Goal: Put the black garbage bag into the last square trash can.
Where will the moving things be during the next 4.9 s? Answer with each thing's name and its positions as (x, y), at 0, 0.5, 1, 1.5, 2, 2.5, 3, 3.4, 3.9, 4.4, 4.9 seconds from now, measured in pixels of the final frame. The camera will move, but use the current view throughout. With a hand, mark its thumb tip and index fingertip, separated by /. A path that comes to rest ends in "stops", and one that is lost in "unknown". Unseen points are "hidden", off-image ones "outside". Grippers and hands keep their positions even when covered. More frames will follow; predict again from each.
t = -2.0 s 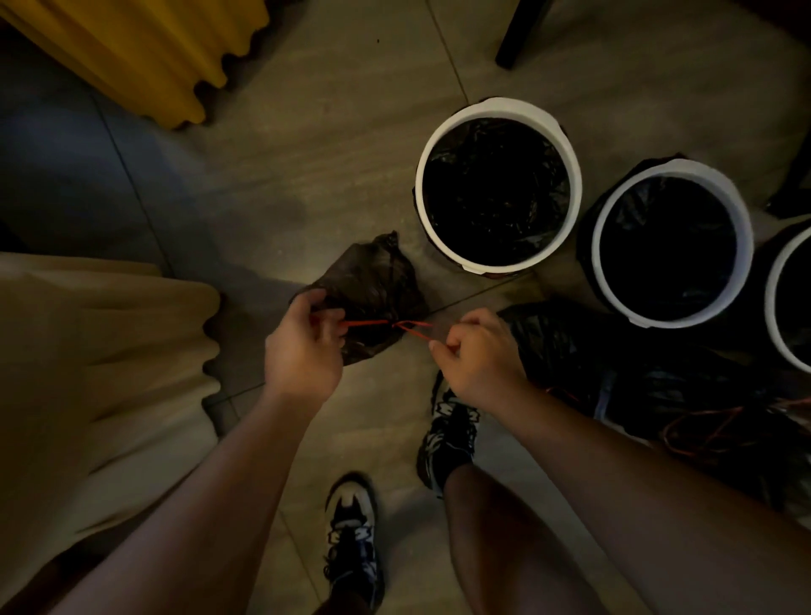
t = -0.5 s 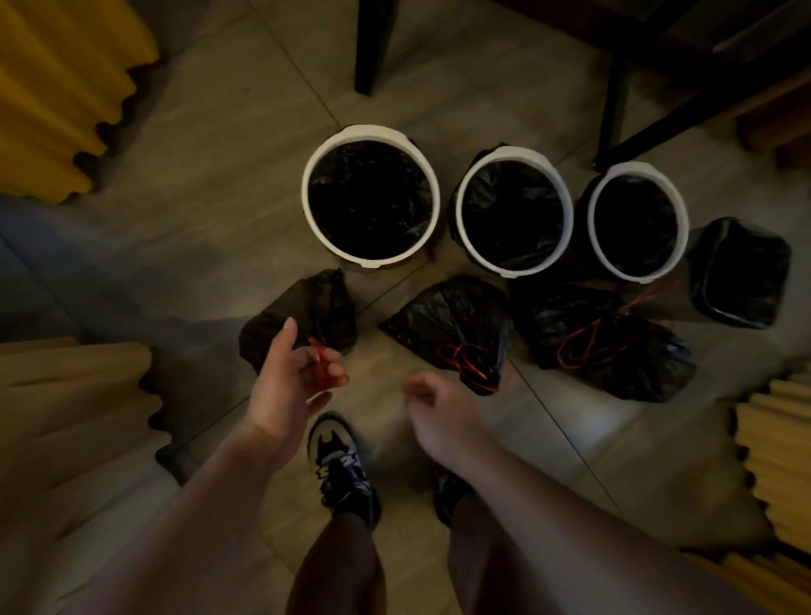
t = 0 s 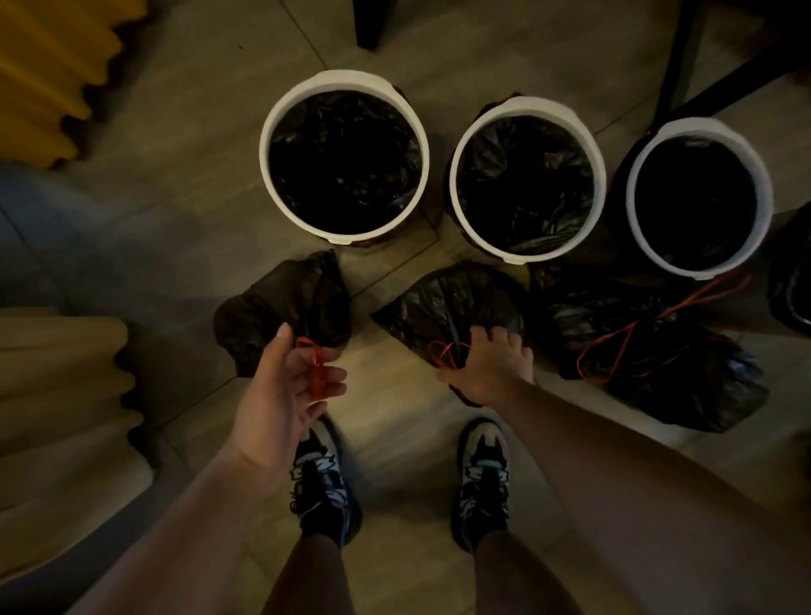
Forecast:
black garbage bag with red drawstring: (281, 307) (317, 313) (389, 353) (436, 441) (445, 467) (507, 413) (534, 408) (509, 412) (486, 419) (510, 431) (573, 457)
black garbage bag with red drawstring: (454, 314) (463, 319) (513, 324) (550, 391) (550, 425) (571, 380) (585, 367) (565, 370) (546, 376) (571, 379) (612, 390)
black garbage bag with red drawstring: (593, 320) (593, 320) (593, 320) (593, 320) (593, 320) (601, 322) (600, 323) (579, 317) (577, 315) (599, 327) (604, 329)
left hand: (292, 333)/(343, 358) (357, 317)/(386, 349) (414, 340)/(461, 376) (472, 397)/(506, 414) (482, 432)/(522, 436) (543, 381)/(566, 381) (576, 352)/(599, 359) (558, 368)/(577, 368) (535, 378)/(553, 374) (583, 397)/(554, 385) (640, 390)/(645, 386)
right hand: (438, 368)/(476, 335) (483, 337)/(488, 346) (502, 381)/(495, 376) (493, 499)/(487, 418) (690, 452)/(683, 434) (726, 277)/(719, 292) (679, 323)/(677, 343) (610, 391)/(588, 372) (592, 382)/(585, 384) (651, 363)/(670, 384) (675, 409)/(664, 388)

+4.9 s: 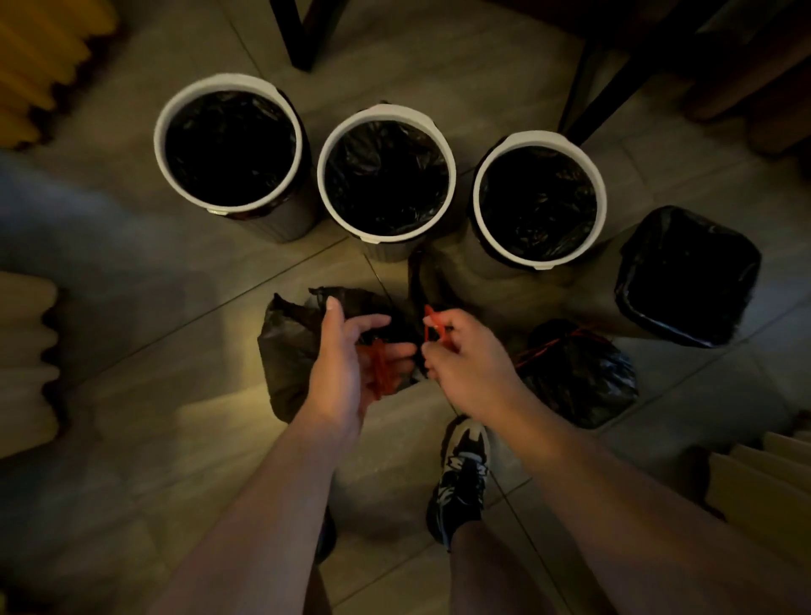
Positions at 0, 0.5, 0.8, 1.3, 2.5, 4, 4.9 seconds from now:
black garbage bag with red drawstring: (289, 358) (330, 345) (369, 336) (406, 328) (380, 344) (549, 600) hidden
black garbage bag with red drawstring: (367, 323) (394, 304) (427, 300) (446, 298) (402, 310) (614, 379) hidden
black garbage bag with red drawstring: (437, 302) (454, 326) (468, 340) (472, 335) (469, 339) (611, 405) hidden
black garbage bag with red drawstring: (577, 374) (577, 374) (577, 374) (564, 374) (576, 367) (797, 492) hidden
left hand: (338, 301)/(390, 320) (390, 294)/(432, 320) (422, 291)/(462, 318) (447, 286)/(474, 309) (431, 289)/(469, 306) (612, 336)/(578, 401) unknown
right hand: (422, 345)/(415, 327) (437, 397)/(431, 385) (589, 368)/(588, 345) (584, 332)/(592, 325) (531, 382)/(524, 378) outside unknown

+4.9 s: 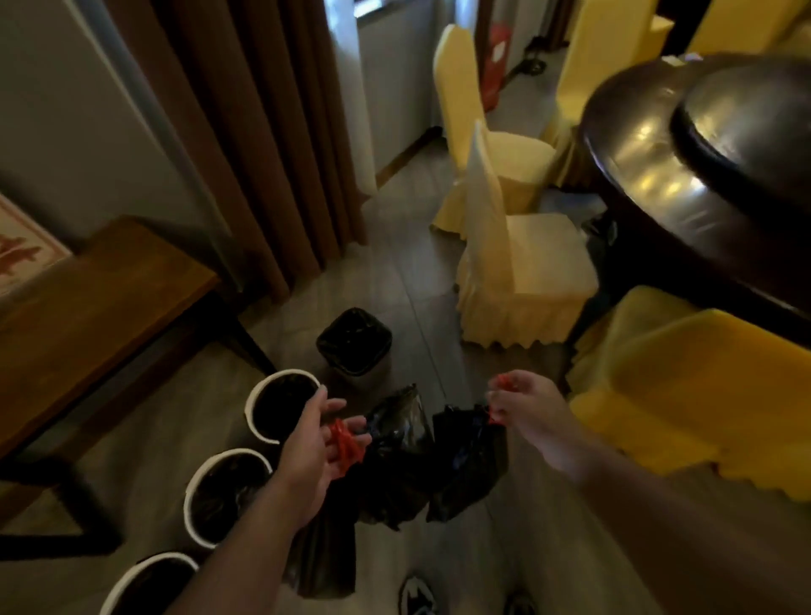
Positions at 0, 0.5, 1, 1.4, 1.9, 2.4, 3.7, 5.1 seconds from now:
black garbage bag with red drawstring: (324, 552) (457, 547) outside outside outside outside outside outside
black garbage bag with red drawstring: (370, 488) (524, 536) outside outside outside outside outside outside
black garbage bag with red drawstring: (399, 444) (523, 486) outside outside outside outside outside outside
black garbage bag with red drawstring: (466, 459) (616, 552) outside outside outside outside hidden outside
left hand: (322, 390)/(343, 407) (496, 407)/(499, 431) outside/(803, 550) outside outside outside outside outside
right hand: (487, 399)/(487, 394) (655, 503)/(658, 494) outside outside outside unknown

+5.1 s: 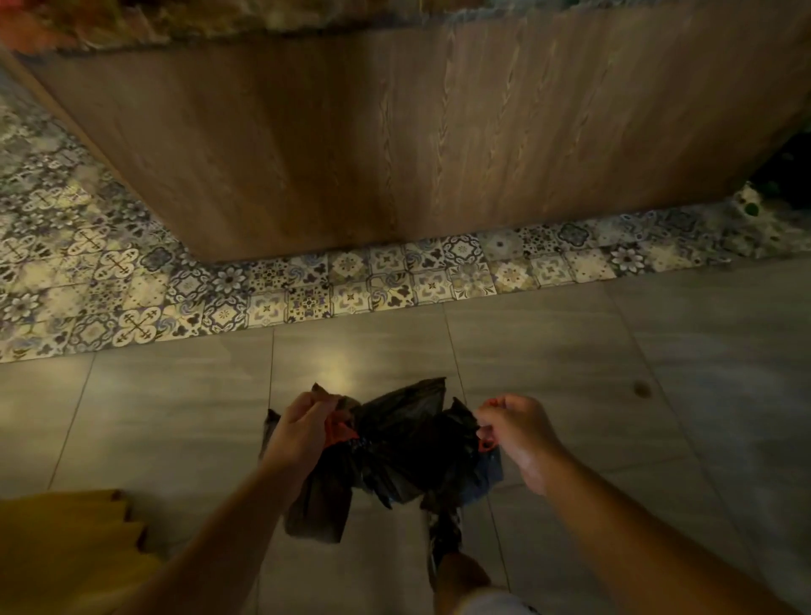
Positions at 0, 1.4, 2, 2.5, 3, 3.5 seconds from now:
black garbage bag with red drawstring: (319, 497) (344, 192) (368, 198) (364, 187) (363, 205) (358, 227)
black garbage bag with red drawstring: (378, 476) (375, 185) (378, 185) (372, 176) (375, 195) (375, 195)
black garbage bag with red drawstring: (403, 431) (387, 202) (402, 213) stops
black garbage bag with red drawstring: (464, 459) (412, 170) (419, 184) (427, 196) (429, 204) (432, 213)
left hand: (331, 398)/(338, 401) (350, 167)/(349, 168) (360, 185)/(361, 186) (350, 167)/(353, 172) (366, 190)/(369, 198) (344, 207)/(338, 215)
right hand: (471, 407)/(474, 412) (410, 162)/(417, 162) (419, 193)/(425, 190) (433, 191)/(435, 192) (440, 194)/(443, 199) (438, 205)/(443, 206)

